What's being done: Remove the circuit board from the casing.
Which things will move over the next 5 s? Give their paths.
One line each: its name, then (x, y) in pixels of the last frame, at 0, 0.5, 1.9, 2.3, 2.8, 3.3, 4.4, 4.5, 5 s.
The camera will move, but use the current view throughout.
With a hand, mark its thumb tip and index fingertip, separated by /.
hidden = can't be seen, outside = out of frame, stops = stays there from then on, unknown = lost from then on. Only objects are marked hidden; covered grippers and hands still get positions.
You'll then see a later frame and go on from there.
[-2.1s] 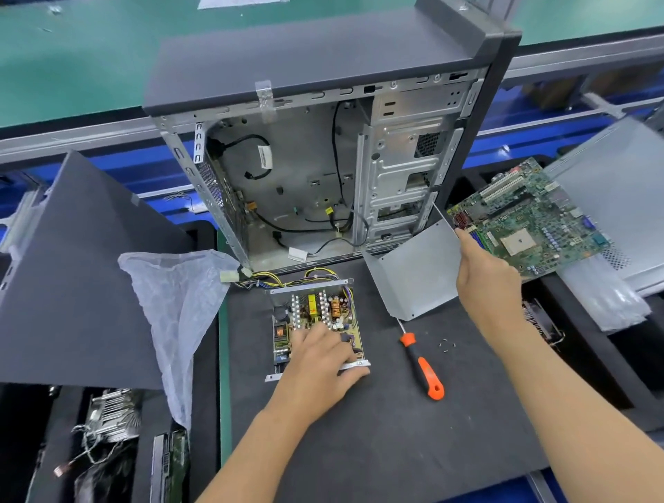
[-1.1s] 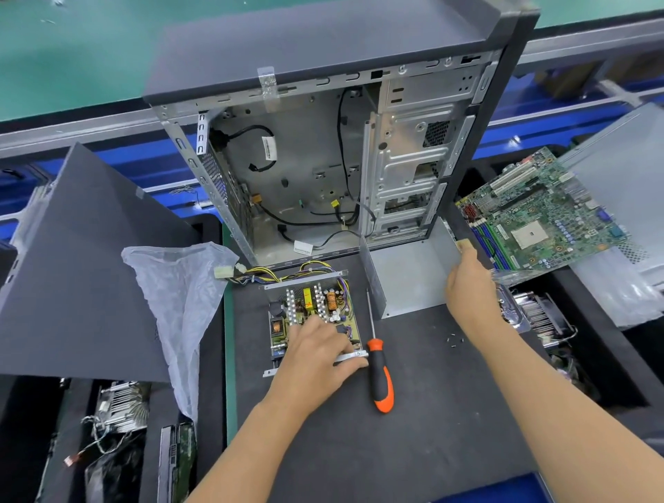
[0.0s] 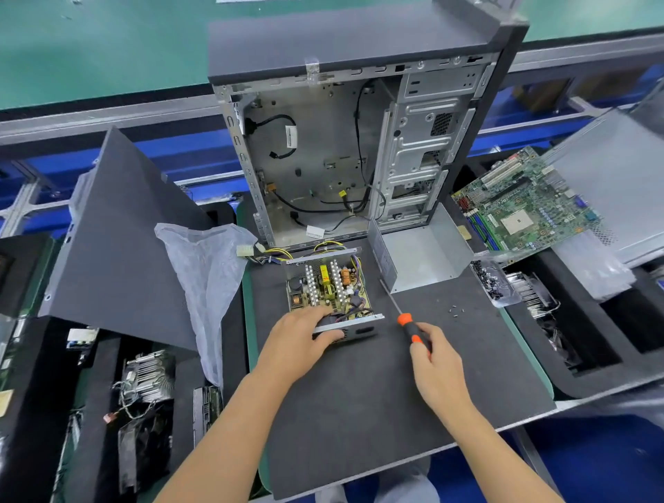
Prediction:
orange and black screwdriver: (411, 327) (446, 327) (398, 198) (372, 197) (336, 185) (367, 191) (295, 175) (289, 182) (280, 182)
left hand: (340, 328)/(333, 308) (348, 293)/(341, 286) (324, 273)/(330, 265) (325, 271)/(330, 262) (326, 270)/(332, 263) (331, 270)/(332, 267) stops
right hand: (416, 344)/(408, 327) (444, 339)/(439, 325) (418, 177)/(421, 196) (391, 177)/(405, 192) (349, 180)/(367, 160) (385, 165)/(406, 165) (262, 164)/(343, 156) (265, 163)/(327, 146) (305, 207)/(301, 185)

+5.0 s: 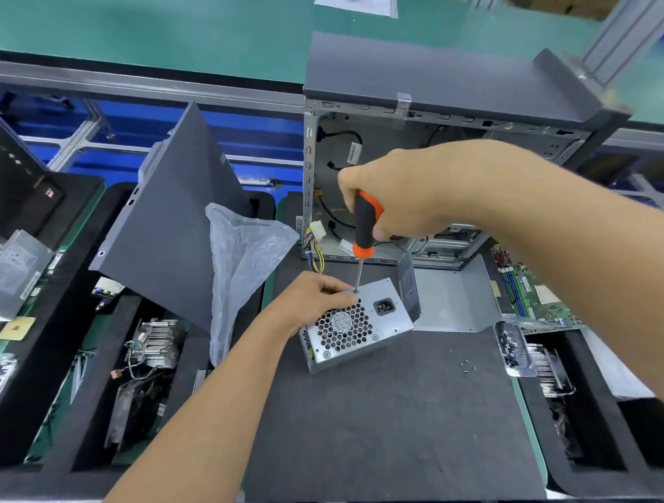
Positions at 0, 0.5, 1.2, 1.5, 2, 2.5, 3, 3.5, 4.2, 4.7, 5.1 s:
orange and black screwdriver: (364, 228) (381, 241) (387, 243) (379, 233) (391, 242) (390, 239) (377, 235) (390, 237) (386, 235) (383, 242) (392, 247)
right hand: (361, 237)/(361, 214) (357, 210)/(406, 207) (364, 215)/(400, 200) (374, 239)/(361, 217) (371, 220)/(404, 199) (355, 208)/(409, 188) (378, 238)/(349, 218) (382, 242)/(374, 213) (372, 254)/(368, 213) (379, 235)/(358, 209) (360, 220)/(395, 196)

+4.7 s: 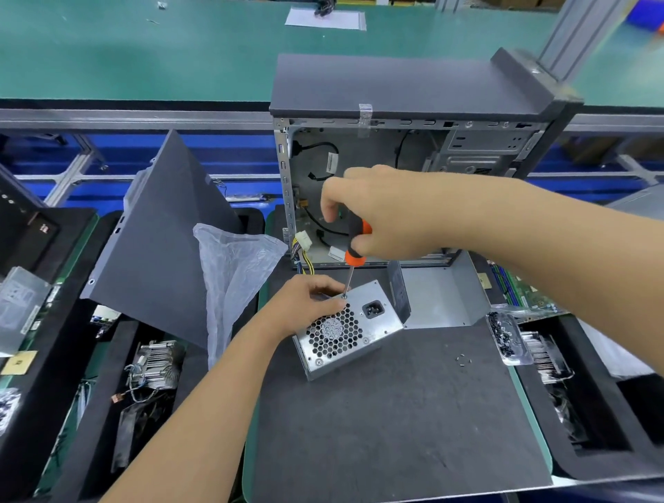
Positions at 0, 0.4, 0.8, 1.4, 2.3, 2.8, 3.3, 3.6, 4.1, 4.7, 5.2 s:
orange and black screwdriver: (356, 245) (365, 249) (367, 252) (366, 256) (384, 238) (382, 230) (369, 268) (370, 273) (360, 273) (305, 274) (287, 269)
left hand: (344, 303)/(349, 294) (345, 297)/(349, 292) (344, 297)/(344, 292) (347, 297)/(344, 294) (333, 288)/(335, 284) (274, 320)/(276, 311) (298, 306)/(314, 322) (299, 316)/(314, 322) (301, 318)/(316, 318) (300, 314)/(314, 315) (308, 318)/(313, 317)
right hand: (351, 238)/(330, 217) (331, 227)/(363, 201) (343, 249)/(361, 194) (330, 242)/(360, 200) (373, 212)/(387, 193) (380, 201)/(395, 195) (365, 246)/(379, 248) (368, 252)/(381, 254) (350, 257)/(371, 254) (270, 246)/(307, 226) (252, 234)/(292, 220)

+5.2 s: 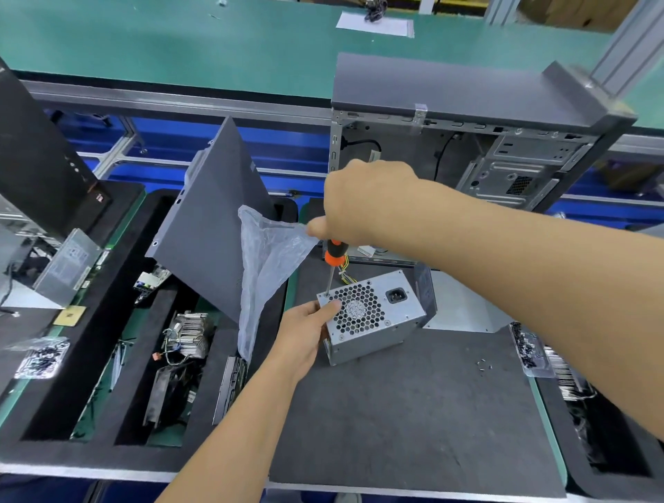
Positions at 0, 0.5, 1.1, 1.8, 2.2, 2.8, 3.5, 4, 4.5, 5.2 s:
orange and black screwdriver: (336, 249) (335, 233) (334, 246) (341, 246) (352, 242) (339, 251) (341, 246) (352, 244) (360, 253) (370, 243)
right hand: (307, 213)/(348, 203) (345, 233)/(324, 223) (316, 228)/(322, 206) (321, 230)/(330, 196) (320, 222)/(340, 202) (299, 240)/(326, 199) (299, 215)/(354, 202) (351, 204)/(329, 196) (339, 239)/(359, 208) (375, 246)/(362, 228)

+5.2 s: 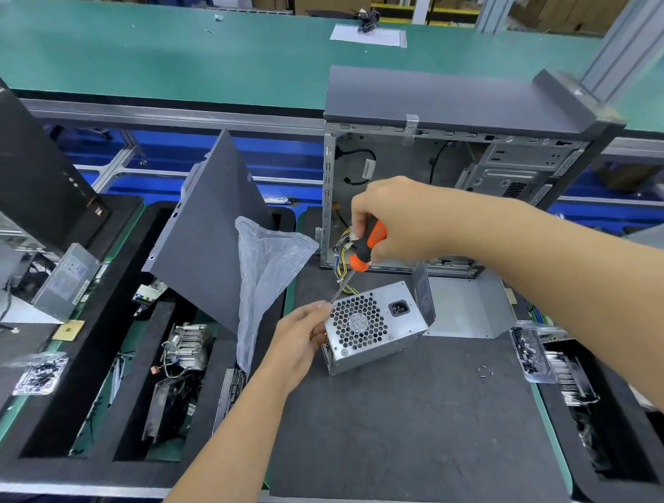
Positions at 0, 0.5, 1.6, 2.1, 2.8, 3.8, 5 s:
orange and black screwdriver: (364, 253) (397, 249) (420, 254) (427, 264) (407, 291) (329, 307) (349, 285)
left hand: (331, 309)/(335, 308) (316, 291)/(329, 299) (307, 317)/(323, 324) (344, 322)/(332, 348) (328, 299)/(316, 331) (320, 322)/(320, 335) (328, 300)/(318, 333)
right hand: (369, 256)/(356, 238) (393, 258)/(395, 235) (416, 255)/(424, 239) (425, 266)/(434, 251) (398, 285)/(409, 278) (290, 240)/(299, 249) (345, 283)/(332, 259)

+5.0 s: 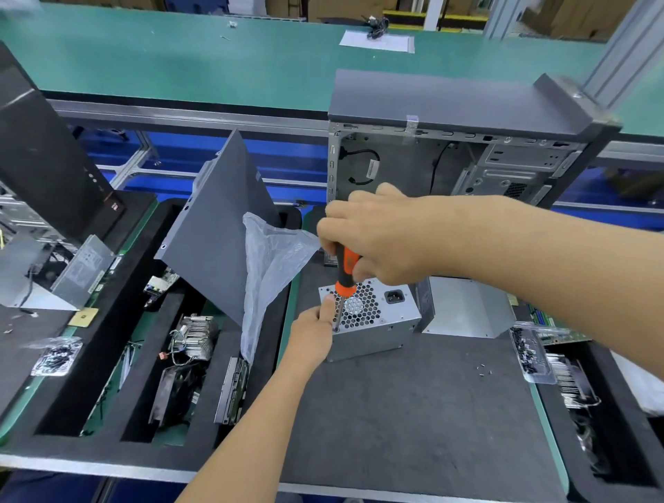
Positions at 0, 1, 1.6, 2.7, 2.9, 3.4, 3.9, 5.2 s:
orange and black screwdriver: (347, 274) (354, 281) (353, 280) (348, 287) (345, 288) (367, 288) (373, 293) (378, 292)
left hand: (329, 293)/(319, 324) (329, 292)/(317, 323) (329, 290)/(316, 322) (330, 293)/(318, 324) (330, 293)/(316, 323) (334, 298)/(323, 331) (343, 343)/(341, 325) (344, 335)/(342, 323)
right hand: (343, 273)/(331, 249) (327, 246)/(375, 231) (325, 245)/(373, 232) (318, 258)/(346, 246) (342, 263)/(335, 246) (355, 266)/(367, 251) (361, 301)/(369, 255) (349, 271)/(381, 246)

